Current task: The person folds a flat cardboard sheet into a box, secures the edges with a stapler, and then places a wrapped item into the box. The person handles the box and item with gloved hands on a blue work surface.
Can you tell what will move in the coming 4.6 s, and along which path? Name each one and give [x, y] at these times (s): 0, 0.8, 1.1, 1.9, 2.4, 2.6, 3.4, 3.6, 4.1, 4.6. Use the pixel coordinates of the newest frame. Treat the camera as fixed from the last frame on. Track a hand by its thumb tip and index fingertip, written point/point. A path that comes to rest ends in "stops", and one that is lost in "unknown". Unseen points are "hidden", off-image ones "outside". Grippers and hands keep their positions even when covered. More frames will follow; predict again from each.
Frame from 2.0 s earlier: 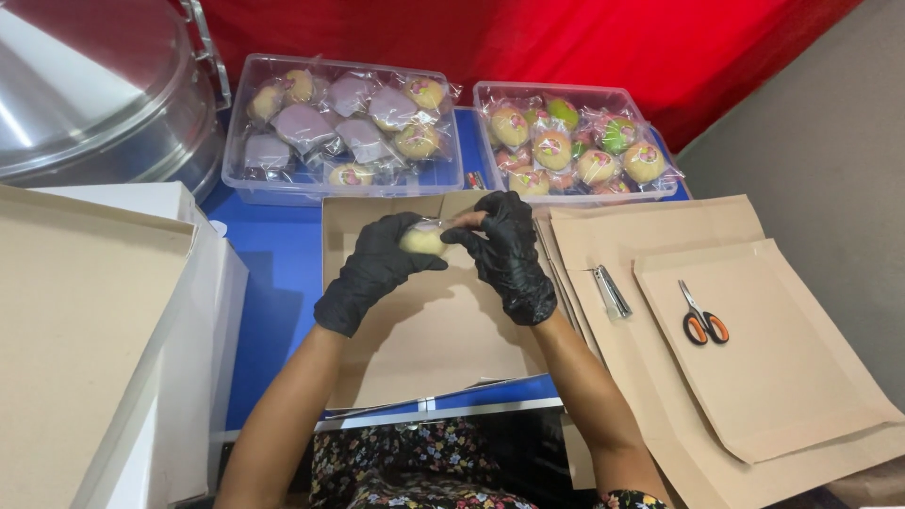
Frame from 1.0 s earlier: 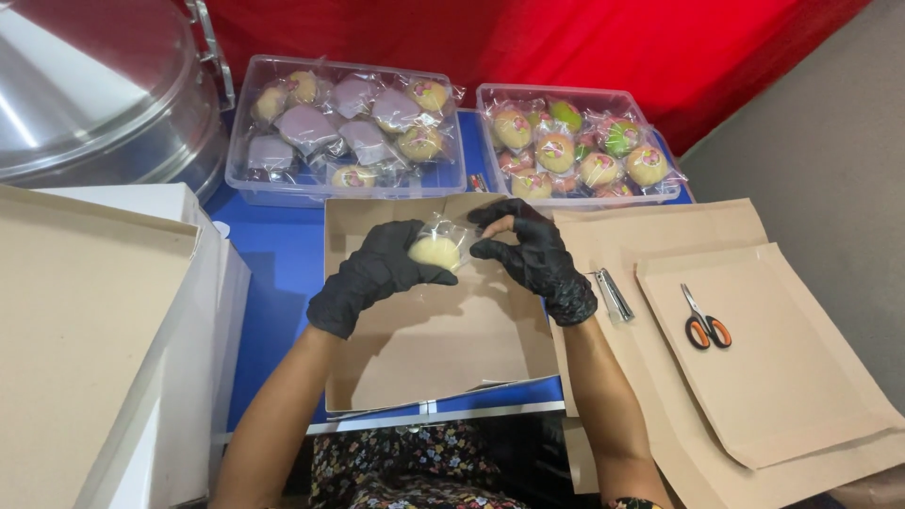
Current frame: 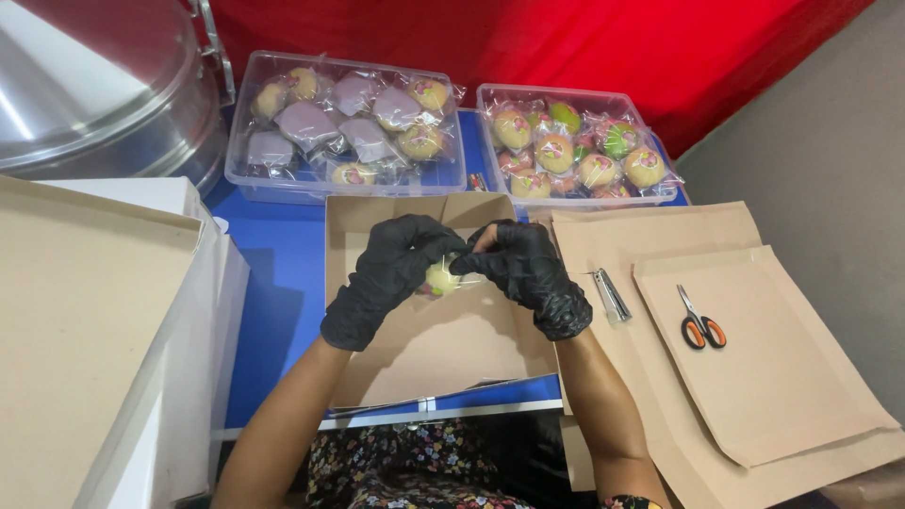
pale yellow bun in clear plastic wrapper: [443, 277] [472, 235] [472, 234] [467, 223] [422, 213] [435, 245] [452, 257] stops
left hand: [455, 237]/[453, 236] [402, 208]/[418, 202] [430, 216]/[425, 209] [407, 203]/[385, 170] [396, 227]/[400, 187] [401, 245]/[405, 215] [438, 229]/[443, 216] [434, 219]/[441, 217] [447, 222]/[447, 226] [444, 223]/[444, 225]
right hand: [461, 262]/[467, 254] [492, 225]/[510, 219] [506, 224]/[520, 216] [460, 258]/[482, 223] [417, 295]/[417, 226] [459, 227]/[468, 198] [458, 217]/[464, 213] stops

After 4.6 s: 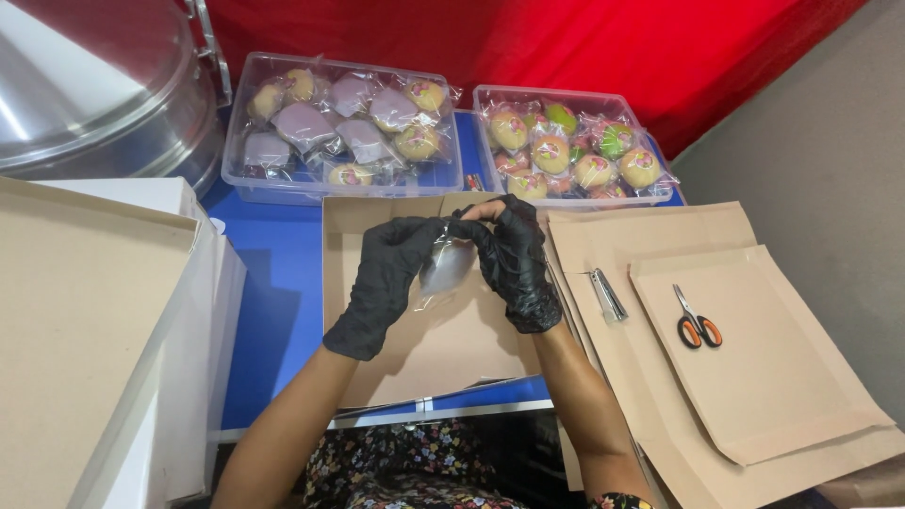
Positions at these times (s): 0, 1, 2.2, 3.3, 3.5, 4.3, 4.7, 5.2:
pale yellow bun in clear plastic wrapper: [447, 264] [445, 275] [445, 282] [457, 298] [461, 298] [421, 207] [420, 208] [415, 226]
left hand: [442, 224]/[442, 226] [450, 227]/[446, 231] [431, 241]/[442, 246] [443, 261]/[455, 258] [452, 271]/[463, 257] [431, 205]/[407, 194] [437, 205]/[410, 190] [413, 222]/[379, 185]
right hand: [457, 220]/[461, 218] [449, 238]/[451, 225] [452, 248]/[458, 233] [460, 254]/[464, 239] [463, 248]/[467, 235] [421, 258]/[435, 236] [440, 241]/[446, 228] [546, 191]/[527, 185]

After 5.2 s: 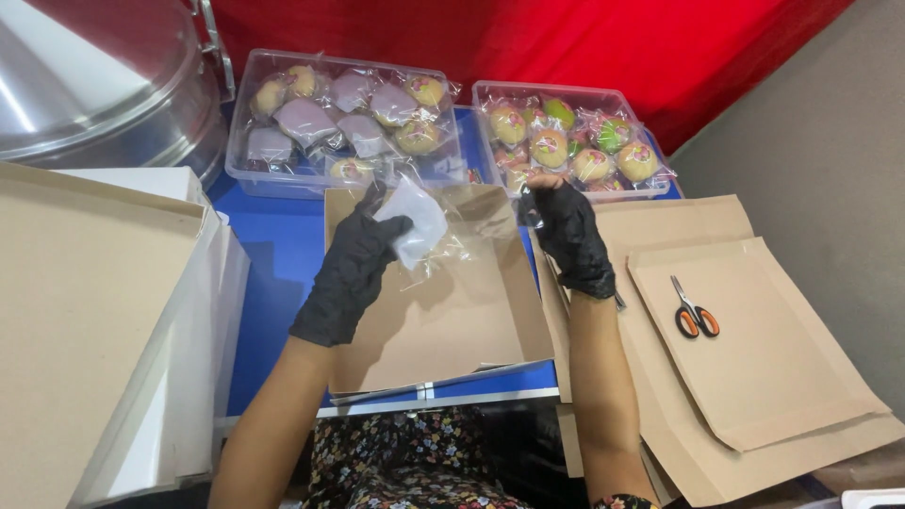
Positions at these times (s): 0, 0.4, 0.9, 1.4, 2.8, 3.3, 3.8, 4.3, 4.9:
pale yellow bun in clear plastic wrapper: [416, 222] [438, 217] [459, 241] [454, 260] [430, 262] [451, 282] [460, 299] [469, 311] [456, 312]
left hand: [414, 218]/[380, 182] [451, 211]/[418, 174] [416, 224]/[410, 218] [448, 263]/[426, 227] [441, 263]/[413, 237] [440, 252]/[436, 242] [428, 256]/[432, 249] [427, 275]/[440, 277] [420, 258]/[436, 239]
right hand: [546, 187]/[526, 181] [478, 217]/[485, 189] [493, 224]/[484, 191] [475, 207]/[465, 204] [461, 279]/[463, 251] [478, 248]/[484, 235] [485, 257]/[486, 242] [513, 264]/[487, 256] [482, 287]/[468, 264]

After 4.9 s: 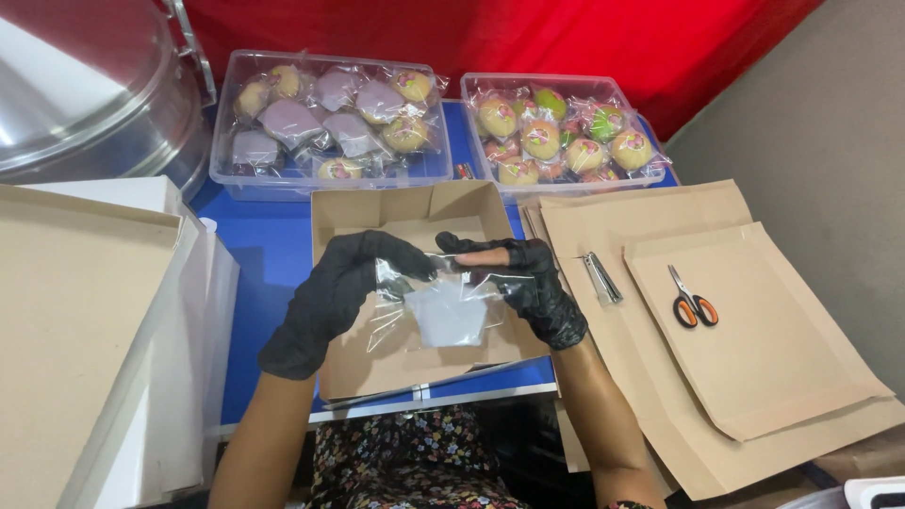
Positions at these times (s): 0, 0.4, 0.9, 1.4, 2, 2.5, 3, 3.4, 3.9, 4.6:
pale yellow bun in clear plastic wrapper: [447, 308] [442, 243] [429, 240] [433, 232] [438, 236] [432, 241] [436, 273] [448, 307] [445, 317] [449, 233]
left hand: [408, 255]/[424, 235] [421, 233]/[417, 217] [447, 229]/[431, 224] [429, 229]/[431, 225] [415, 221]/[432, 215] [453, 242]/[440, 233] [423, 279]/[411, 248] [449, 314]/[441, 274] [451, 319]/[453, 285] [412, 296]/[410, 235]
right hand: [471, 282]/[457, 259] [479, 215]/[481, 187] [479, 225]/[458, 204] [466, 229]/[455, 208] [455, 243]/[450, 213] [442, 260]/[436, 228] [469, 229]/[465, 200] [437, 256]/[438, 246] [438, 257]/[442, 250] [502, 201]/[500, 206]

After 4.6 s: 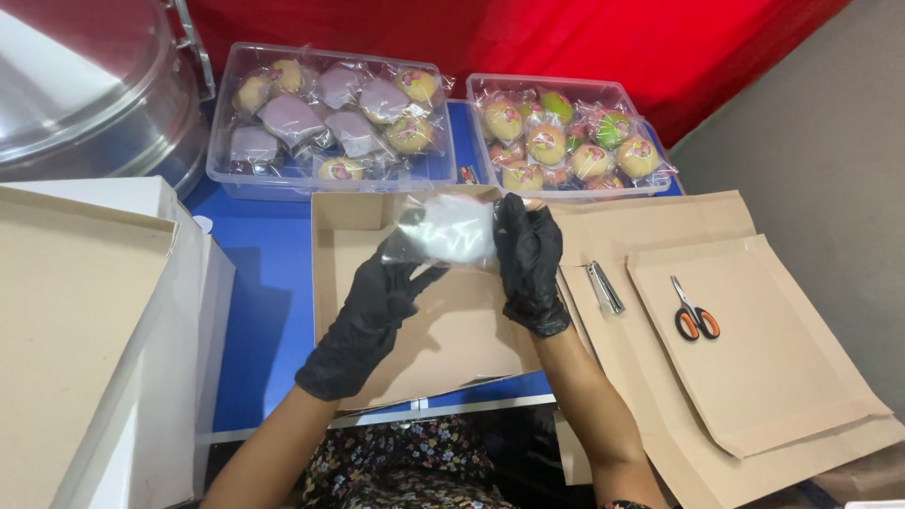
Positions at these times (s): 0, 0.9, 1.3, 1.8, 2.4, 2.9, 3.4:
pale yellow bun in clear plastic wrapper: [455, 230] [454, 248] [454, 301] [420, 260] [438, 310] [440, 311] [448, 280]
left hand: [417, 294]/[416, 232] [416, 289]/[427, 247] [435, 309]/[423, 267] [395, 267]/[417, 257] [425, 305]/[422, 263] [431, 311]/[433, 270] [435, 310]/[433, 255]
right hand: [510, 200]/[507, 205] [481, 228]/[485, 218] [443, 245]/[439, 233] [420, 288]/[414, 251] [440, 265]/[431, 234] [437, 282]/[435, 252] [441, 227]/[444, 216]

